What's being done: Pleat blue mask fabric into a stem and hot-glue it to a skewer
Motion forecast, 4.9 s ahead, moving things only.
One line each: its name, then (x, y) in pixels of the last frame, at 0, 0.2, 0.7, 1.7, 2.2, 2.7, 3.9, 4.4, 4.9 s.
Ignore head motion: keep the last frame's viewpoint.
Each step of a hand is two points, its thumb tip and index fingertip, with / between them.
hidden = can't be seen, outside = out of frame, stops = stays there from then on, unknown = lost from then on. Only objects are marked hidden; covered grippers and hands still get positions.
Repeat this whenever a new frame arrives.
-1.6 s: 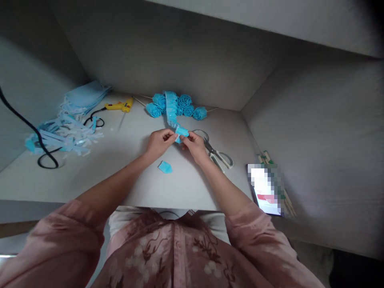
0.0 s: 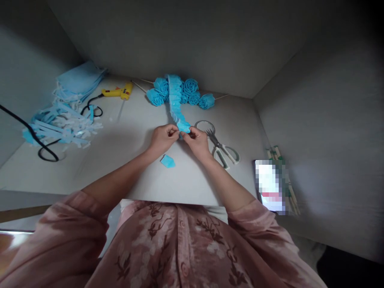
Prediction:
small blue fabric petal: (168, 162) (168, 162) (168, 162) (168, 162) (168, 162) (168, 162) (187, 137) (181, 139) (182, 142)
white tape backing piece: hidden hidden hidden (180, 129) (100, 77) hidden hidden hidden hidden
left hand: (177, 133)/(177, 135) (176, 134)/(177, 136) (177, 133)/(178, 136) (174, 130)/(176, 132) (89, 81)/(96, 84) (64, 112)/(59, 103) (181, 138)/(179, 138) (177, 138)/(175, 137) (177, 138)/(178, 132)
right hand: (181, 133)/(186, 138) (181, 133)/(187, 139) (182, 133)/(187, 139) (188, 126)/(189, 128) (191, 125)/(191, 127) (189, 125)/(191, 127) (187, 125)/(187, 129) (186, 126)/(186, 131) (185, 127)/(185, 133)

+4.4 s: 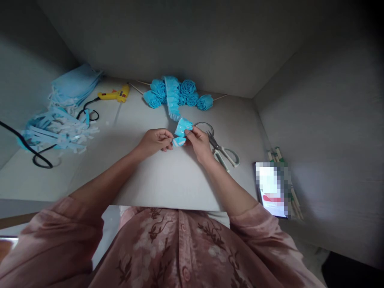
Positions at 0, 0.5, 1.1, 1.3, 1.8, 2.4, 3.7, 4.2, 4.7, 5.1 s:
left hand: (174, 141)/(172, 140) (174, 142)/(176, 135) (171, 137)/(172, 130) (170, 136)/(172, 129) (170, 137)/(172, 127) (169, 131)/(169, 135) (174, 137)/(169, 142) (174, 132)/(169, 141) (175, 138)/(169, 143) (171, 133)/(166, 138)
right hand: (184, 129)/(184, 134) (182, 130)/(183, 136) (180, 132)/(180, 137) (179, 133)/(180, 138) (179, 133)/(179, 138) (176, 136)/(178, 137) (178, 135)/(177, 136) (175, 136)/(178, 140) (174, 136)/(177, 141) (178, 133)/(177, 139)

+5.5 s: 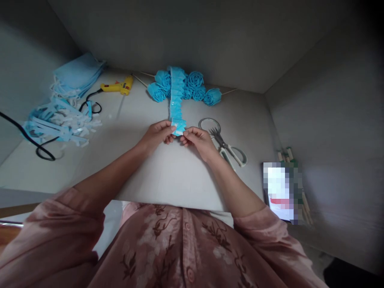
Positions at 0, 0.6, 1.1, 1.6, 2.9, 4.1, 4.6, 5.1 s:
white tape backing piece: hidden hidden hidden hidden (179, 122) (187, 121) (187, 125) (184, 124)
left hand: (177, 128)/(174, 131) (173, 126)/(168, 127) (175, 135)/(175, 137) (173, 136)/(175, 138) (76, 106)/(54, 81) (187, 124)/(181, 131) (181, 126)/(184, 128) (180, 130)/(181, 134)
right hand: (181, 132)/(183, 136) (180, 132)/(181, 134) (178, 134)/(179, 136) (178, 136)/(178, 138) (187, 127)/(189, 129) (189, 125)/(191, 132) (186, 128)/(187, 133) (185, 130)/(189, 137)

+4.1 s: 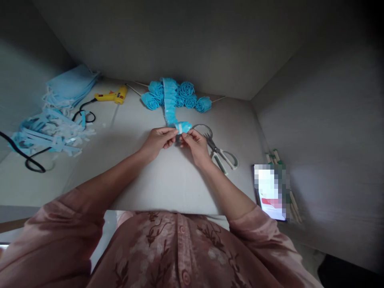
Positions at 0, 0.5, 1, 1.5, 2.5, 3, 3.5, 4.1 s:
left hand: (180, 131)/(174, 138) (174, 133)/(178, 134) (173, 136)/(175, 140) (170, 131)/(172, 132) (11, 123)/(21, 126) (31, 123)/(28, 126) (29, 112)/(17, 97) (153, 123)/(160, 126)
right hand: (182, 132)/(184, 138) (179, 135)/(181, 140) (178, 137)/(182, 143) (181, 135)/(184, 141) (181, 134)/(185, 138) (180, 133)/(185, 137) (180, 133)/(185, 139) (190, 125)/(193, 128)

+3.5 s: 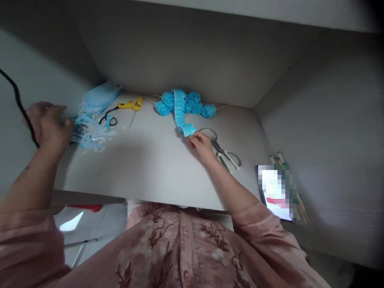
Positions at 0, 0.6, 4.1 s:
left hand: (72, 115)/(65, 104) (165, 126)/(170, 129) (196, 131)/(203, 126)
right hand: (188, 135)/(192, 141) (197, 126)/(199, 129) unknown

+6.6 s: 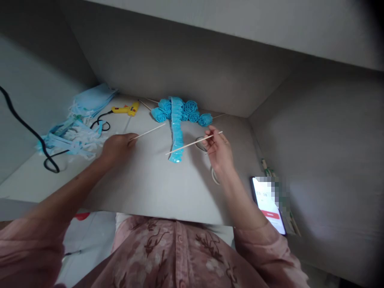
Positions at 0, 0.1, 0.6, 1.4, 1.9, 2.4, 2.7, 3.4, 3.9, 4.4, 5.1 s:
wooden skewer: (194, 142) (192, 143) (175, 147) (156, 141) (154, 141) (154, 141) (156, 142) (174, 143) (173, 134) (170, 133) (143, 138)
wooden skewer: (142, 135) (131, 137) stops
white-handled scissors: (215, 174) (215, 174) (215, 174) (226, 164) (232, 159) stops
thin tape roll: (203, 145) (203, 145) (203, 145) (203, 145) (203, 145) (210, 145) stops
left hand: (137, 140)/(137, 142) (136, 138)/(134, 133) (174, 148)/(174, 148) (159, 141)/(162, 142) (158, 140)/(161, 142) (160, 141)/(162, 142) (162, 142)/(163, 144) (165, 142)/(169, 144) (155, 128)/(151, 129) (152, 125)/(153, 127) (159, 138)/(163, 138)
right hand: (213, 129)/(210, 127) (211, 130)/(209, 127) (184, 145)/(182, 143) (225, 167)/(225, 155) (232, 160)/(232, 152) unknown

